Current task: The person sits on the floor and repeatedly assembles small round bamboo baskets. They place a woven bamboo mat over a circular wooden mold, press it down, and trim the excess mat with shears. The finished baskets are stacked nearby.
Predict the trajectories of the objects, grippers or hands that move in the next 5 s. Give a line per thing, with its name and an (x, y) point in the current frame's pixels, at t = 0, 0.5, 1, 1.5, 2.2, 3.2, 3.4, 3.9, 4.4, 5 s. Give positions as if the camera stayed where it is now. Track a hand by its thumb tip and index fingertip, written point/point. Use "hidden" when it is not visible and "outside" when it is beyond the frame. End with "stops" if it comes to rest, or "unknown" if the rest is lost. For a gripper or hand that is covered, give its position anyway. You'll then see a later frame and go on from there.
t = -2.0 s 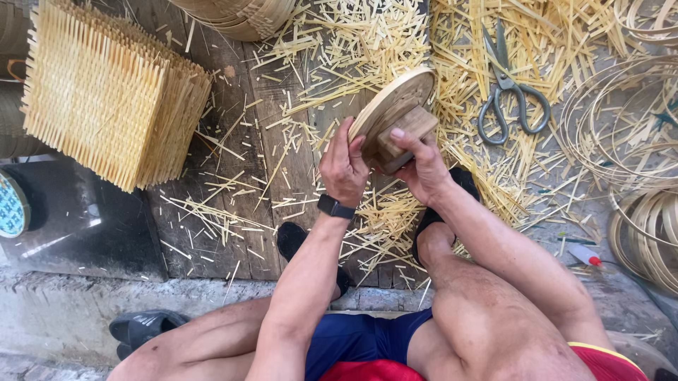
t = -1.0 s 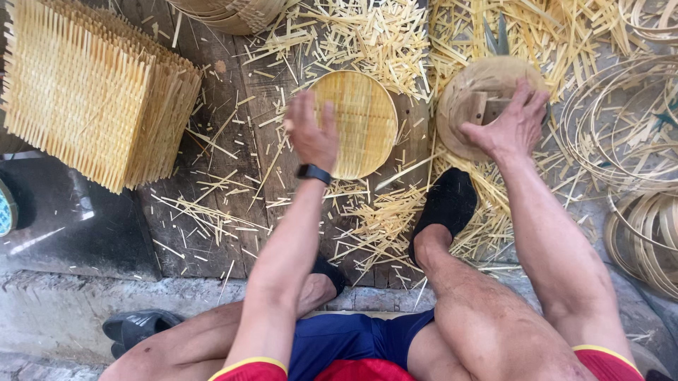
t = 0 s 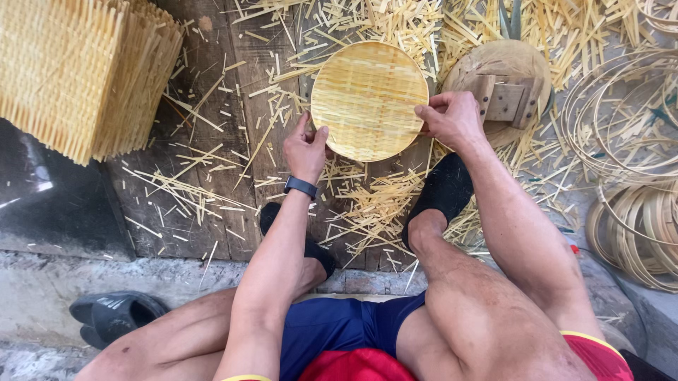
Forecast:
left hand: (323, 130)/(307, 111) (322, 129)/(314, 118) (325, 131)/(320, 121) (327, 131)/(321, 121) (327, 129)/(321, 119) (327, 128)/(322, 120) (327, 128)/(321, 120) (324, 129)/(322, 122) (325, 130)/(322, 123) (352, 165)/(366, 149)
right hand: (421, 108)/(429, 106) (425, 110)/(428, 109) (431, 105)/(431, 106) (432, 103)/(432, 103) (430, 104)/(430, 101) (427, 106)/(431, 104) (427, 105)/(431, 104) (433, 101)/(429, 97) (429, 107)/(430, 99) (435, 141)/(443, 128)

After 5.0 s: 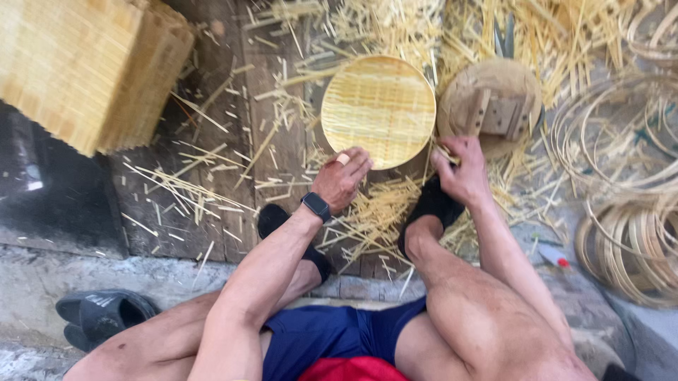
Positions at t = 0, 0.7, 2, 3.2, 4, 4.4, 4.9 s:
round wooden mold: (489, 108) (489, 108) (438, 108) (379, 104) (379, 104) (379, 104) hidden
small round bamboo basket: (378, 112) outside hidden hidden hidden hidden hidden
woven bamboo mat: (90, 86) (90, 86) (90, 86) (12, 32) (79, 61) (6, 52) (387, 108)
left hand: (356, 177)/(372, 161) outside (374, 110)/(375, 101) (68, 77)/(80, 84) (158, 139)/(110, 89) outside/(7, 70) (348, 189)/(366, 164)
right hand: (438, 157)/(445, 145) (445, 166)/(447, 165) (505, 119)/(470, 100) (432, 142)/(428, 142) (434, 144)/(432, 142) (437, 144)/(434, 141) (472, 111)/(443, 112)

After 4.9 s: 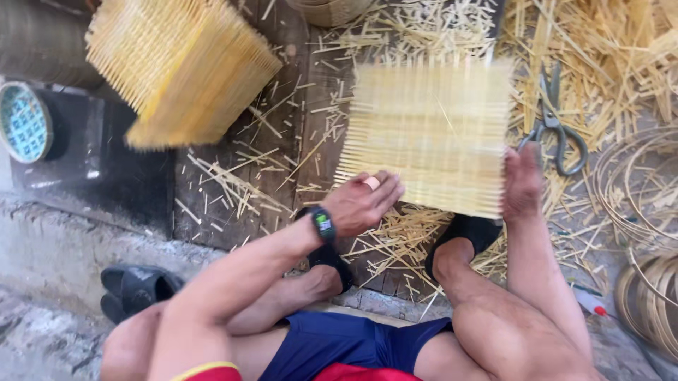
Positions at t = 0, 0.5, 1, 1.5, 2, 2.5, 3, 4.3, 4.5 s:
woven bamboo mat: (429, 135) (422, 126) stops
woven bamboo mat: (199, 90) (269, 113) (219, 109) stops
thin bamboo hoop: hidden hidden hidden hidden outside (478, 158) (442, 181) (412, 127) (414, 127)
left hand: (383, 204)/(404, 182) (342, 123)/(315, 88) (351, 122)/(320, 107) (371, 132)/(364, 120) (414, 124)/(411, 111) (380, 101)/(399, 118) (401, 109)/(377, 129) (362, 124)/(357, 111) (362, 123)/(358, 114)
right hand: (513, 148)/(483, 146) (466, 147)/(477, 137) (467, 146)/(476, 140) (613, 172)/(638, 172) (665, 254)/(651, 256) (673, 149)/(608, 153) (526, 124)/(538, 169) (472, 131)/(479, 119) (469, 133)/(473, 124)

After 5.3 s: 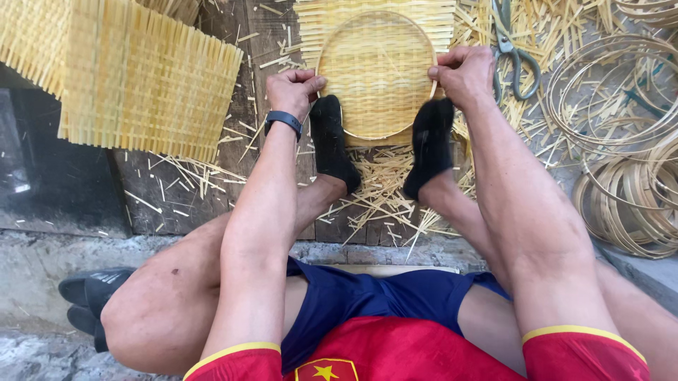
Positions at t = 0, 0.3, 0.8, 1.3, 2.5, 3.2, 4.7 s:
woven bamboo mat: (376, 66) (376, 66) (390, 60) (376, 82) (369, 91) (366, 88) (379, 97)
thin bamboo hoop: (376, 75) (375, 80) (386, 68) (377, 82) (368, 96) (365, 89) (381, 92)
large metal shears: (506, 48) (506, 48) (506, 48) (506, 48) (506, 48) (500, 84) (448, 76)
left hand: (322, 81)/(315, 77) (324, 85)/(315, 76) (377, 10)/(373, 8) (374, 10)/(359, 34) (335, 135)/(344, 122) (386, 114)/(362, 49) (393, 125)/(397, 62)
right hand: (432, 72)/(437, 65) (418, 76)/(434, 53) (351, 130)/(348, 90) (395, 14)/(400, 35) (477, 109)/(500, 93) (469, 117)/(470, 128) (454, 97)/(472, 89)

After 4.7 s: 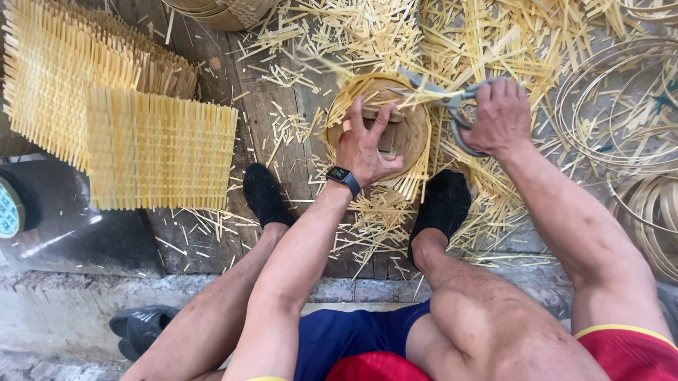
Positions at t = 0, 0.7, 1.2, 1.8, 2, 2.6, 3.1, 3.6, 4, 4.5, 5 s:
round wooden mold: (380, 129) (378, 135) (379, 135) (382, 140) (374, 138) (381, 139) (375, 145) (370, 138) (372, 139) (373, 139) (361, 123)
woven bamboo mat: (379, 131) (377, 135) (377, 135) (382, 139) (374, 138) (381, 139) (375, 142) (370, 138) (372, 139) (373, 139) (361, 123)
thin bamboo hoop: (379, 129) (377, 135) (378, 135) (382, 140) (374, 138) (381, 139) (375, 145) (370, 138) (372, 139) (373, 139) (361, 123)
large metal shears: (453, 102) (465, 100) (457, 104) (447, 100) (447, 102) (432, 102) (433, 104) (441, 100) (444, 98) (476, 71) (506, 140)
left hand: (397, 159)/(391, 101) (407, 139)/(359, 96) (404, 155)/(391, 102) (394, 172)/(412, 126) (405, 159)/(367, 107) (396, 171)/(391, 114) (388, 176)/(398, 119) (396, 154)/(373, 117) (388, 170)/(388, 126) (384, 174)/(396, 133) (390, 118)/(360, 93)
right hand: (468, 115)/(488, 105) (481, 111)/(504, 106) (478, 103)/(495, 105) (452, 109)/(480, 100) (463, 109)/(487, 99) (458, 100)/(479, 98) (455, 107)/(479, 101) (461, 101)/(482, 99) (464, 101)/(482, 97) (477, 100)/(500, 105) (510, 158)/(517, 147)

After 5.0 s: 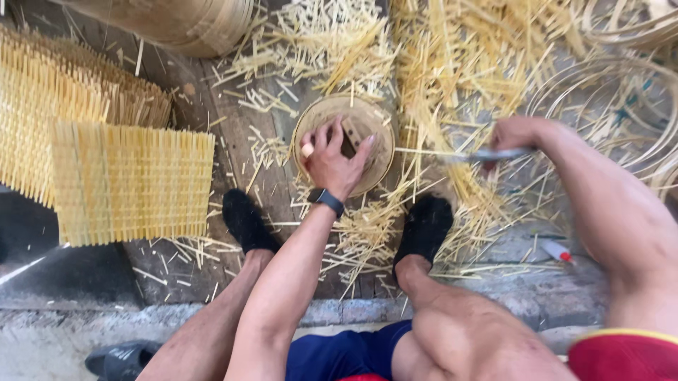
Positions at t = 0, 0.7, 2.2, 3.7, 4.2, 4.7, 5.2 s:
round wooden mold: (343, 144) (346, 142) (365, 153) (428, 143) (460, 139) (465, 148) (466, 148)
woven bamboo mat: (343, 144) (346, 142) (365, 155) (339, 152) (329, 144) outside outside
thin bamboo hoop: (343, 144) (346, 142) (365, 155) (339, 152) (329, 144) outside outside
large metal shears: (482, 157) (469, 39) (457, 84) stops
left hand: (371, 140)/(341, 117) (314, 101)/(295, 86) (316, 157)/(315, 156) (286, 129)/(300, 147) (386, 157)/(369, 136) (168, 77)/(173, 34) outside
right hand: (488, 171)/(494, 160) (458, 80)/(474, 74) (408, 172)/(404, 171) (437, 157)/(448, 120) (455, 146)/(500, 106) (454, 150)/(503, 108) (458, 152)/(504, 108)

